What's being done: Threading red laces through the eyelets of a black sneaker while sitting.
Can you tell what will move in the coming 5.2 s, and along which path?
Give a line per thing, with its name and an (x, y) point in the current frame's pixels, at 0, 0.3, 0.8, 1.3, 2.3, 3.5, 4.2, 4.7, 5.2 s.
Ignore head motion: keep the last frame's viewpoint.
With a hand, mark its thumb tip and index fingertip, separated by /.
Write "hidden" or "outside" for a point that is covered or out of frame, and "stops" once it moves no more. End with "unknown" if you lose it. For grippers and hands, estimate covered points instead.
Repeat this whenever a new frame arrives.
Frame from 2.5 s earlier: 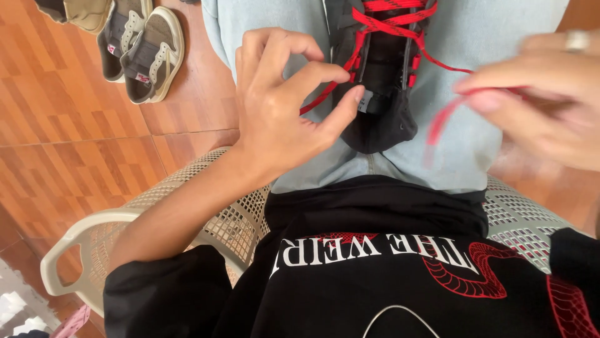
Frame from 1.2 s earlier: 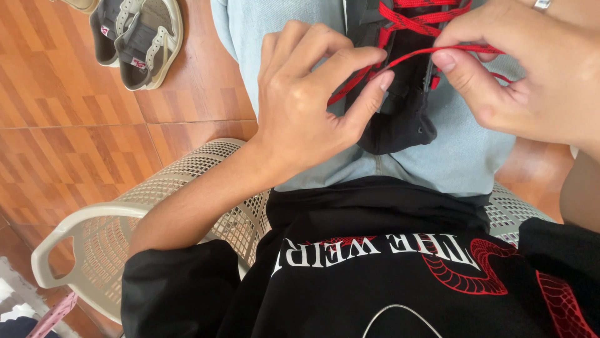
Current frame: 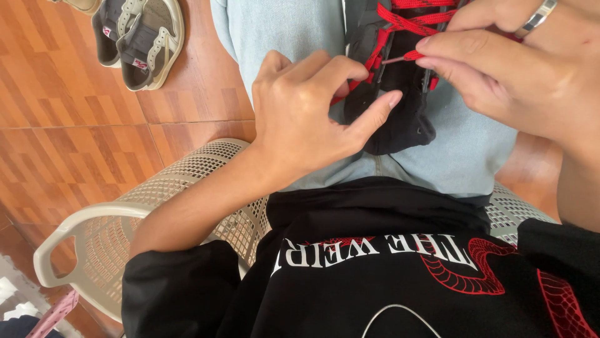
red shoelace: (412, 23) (411, 23) (403, 21) (396, 20) (385, 39) (381, 38) (383, 36) (385, 34) (376, 40)
black sneaker: (398, 80) (399, 77) (397, 77) (397, 78) (397, 80) (395, 88) (399, 90) (401, 90) (389, 91)
left hand: (394, 90)/(358, 86) (391, 95)/(367, 88) (379, 93)/(365, 94) (377, 93)/(361, 99) (358, 78)/(358, 80) (354, 73)/(363, 71) (388, 70)/(360, 73) (371, 73)/(368, 73) (361, 73)/(354, 72)
right hand: (418, 39)/(426, 45) (434, 24)/(427, 43) (455, 6)/(416, 36) outside/(415, 30) (415, 15)/(405, 30) (429, 19)/(405, 46) (446, 34)/(402, 41) (441, 31)/(409, 40) (427, 46)/(408, 52)

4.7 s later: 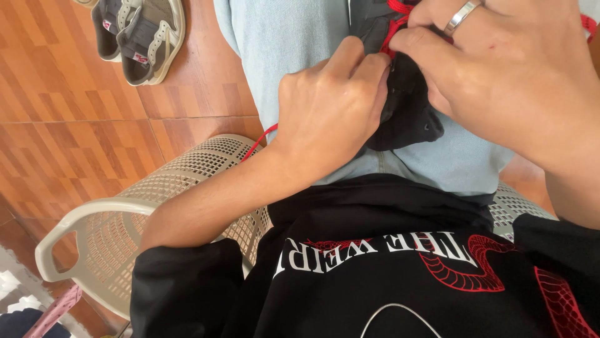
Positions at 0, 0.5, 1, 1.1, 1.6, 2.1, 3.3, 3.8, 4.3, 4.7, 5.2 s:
red shoelace: (392, 28) (383, 35) (381, 35) (381, 34) (382, 34) (400, 24) (417, 29) (404, 24) (429, 18) (428, 16) (426, 13)
black sneaker: (407, 86) (395, 87) (404, 105) (411, 107) (403, 98) (402, 85) (412, 75) stops
left hand: (377, 69)/(374, 69) (367, 68)/(360, 68) (404, 96)/(362, 91) (351, 92)/(367, 101) (381, 75)/(366, 84) (373, 81)/(368, 91) (231, 170)/(233, 179) (106, 218)/(113, 228) (47, 241)/(47, 252) (5, 261)/(11, 260) outside/(26, 269)
right hand: (450, 25)/(416, 34) (435, 40)/(415, 47) (414, 65)/(414, 68) (419, 59)/(429, 71) (433, 42)/(422, 53) (446, 1)/(465, 72) (534, 37)/(556, 60) unknown

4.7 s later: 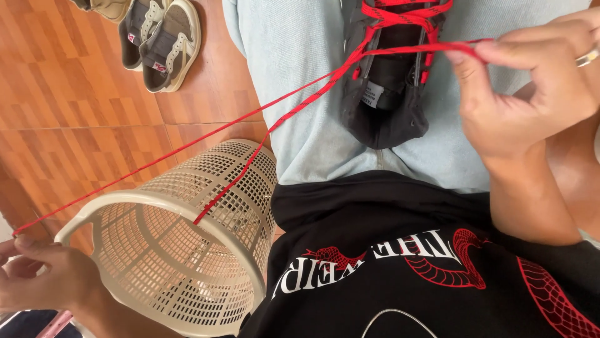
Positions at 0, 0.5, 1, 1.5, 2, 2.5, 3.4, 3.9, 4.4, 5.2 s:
red shoelace: (401, 19) (403, 17) (402, 19) (406, 17) (404, 18) (384, 36) (377, 26) (378, 29) (380, 26) (399, 9)
left hand: (21, 244)/(27, 243) (6, 243)/(40, 254) outside/(22, 286) (21, 276)/(21, 288) (20, 280)/(24, 296) (21, 250)/(43, 268) (243, 99)/(238, 98) (362, 65)/(348, 72) (343, 83)/(336, 99) (357, 80)/(355, 57)
right hand: (449, 41)/(481, 51) (422, 76)/(446, 72) (424, 47)/(413, 78) (398, 47)/(423, 52) (412, 50)/(439, 42) (417, 40)/(425, 39) (396, 36)/(403, 42) (396, 38)/(402, 43) (404, 46)/(438, 34) (418, 47)/(454, 29)

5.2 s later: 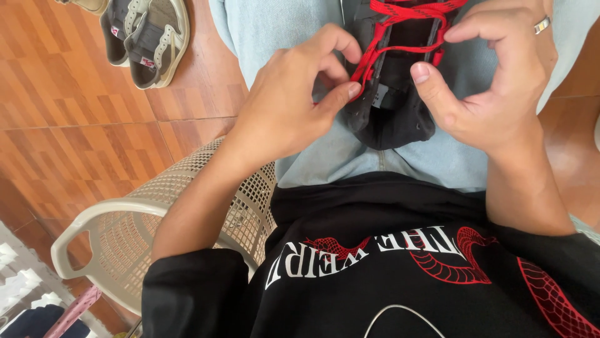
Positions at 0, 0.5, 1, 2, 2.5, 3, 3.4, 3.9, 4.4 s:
red shoelace: (398, 15) (407, 11) (409, 14) (414, 101) (408, 180) (360, 61) (365, 66) (374, 54) (395, 4)
left hand: (355, 88)/(352, 66) (347, 137)/(355, 104) (406, 275)/(429, 254) (390, 78)/(411, 71) (228, 145)/(132, 136) (1, 94)/outside outside outside unknown
right hand: (418, 53)/(456, 34) (396, 74)/(394, 62) (396, 114)/(385, 124) (542, 166)/(564, 184) unknown

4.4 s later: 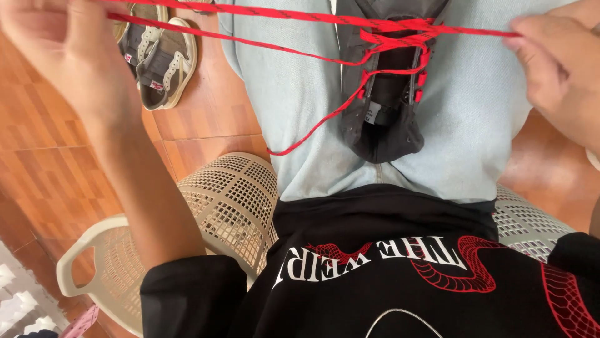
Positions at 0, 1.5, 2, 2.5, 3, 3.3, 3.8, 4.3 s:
red shoelace: (384, 26) (400, 41) (404, 40) (417, 57) (424, 57) (423, 50) (405, 43) (405, 38)
black sneaker: (386, 80) (401, 73) (400, 76) (399, 79) (403, 63) (410, 69) (391, 60) (390, 79)
right hand: (510, 34)/(510, 25) (431, 27)/(457, 52) (433, 39)/(438, 45) (437, 52)/(435, 45) (430, 56)/(431, 51) (431, 59)/(439, 50) (429, 58)/(436, 60) (432, 59)/(432, 46)

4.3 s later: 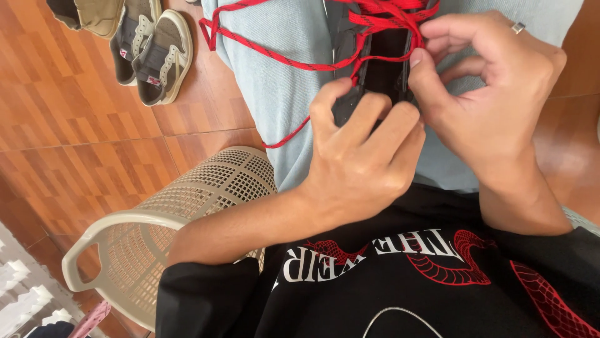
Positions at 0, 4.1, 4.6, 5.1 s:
red shoelace: (394, 23) (389, 43) (391, 45) (391, 38)
left hand: (401, 110)/(403, 135) (21, 272)/(30, 278) (136, 124)/(131, 126) (365, 41)/(350, 41)
right hand: (425, 45)/(424, 30) (409, 56)/(407, 50) (399, 65)/(400, 74) (397, 70)/(399, 75)

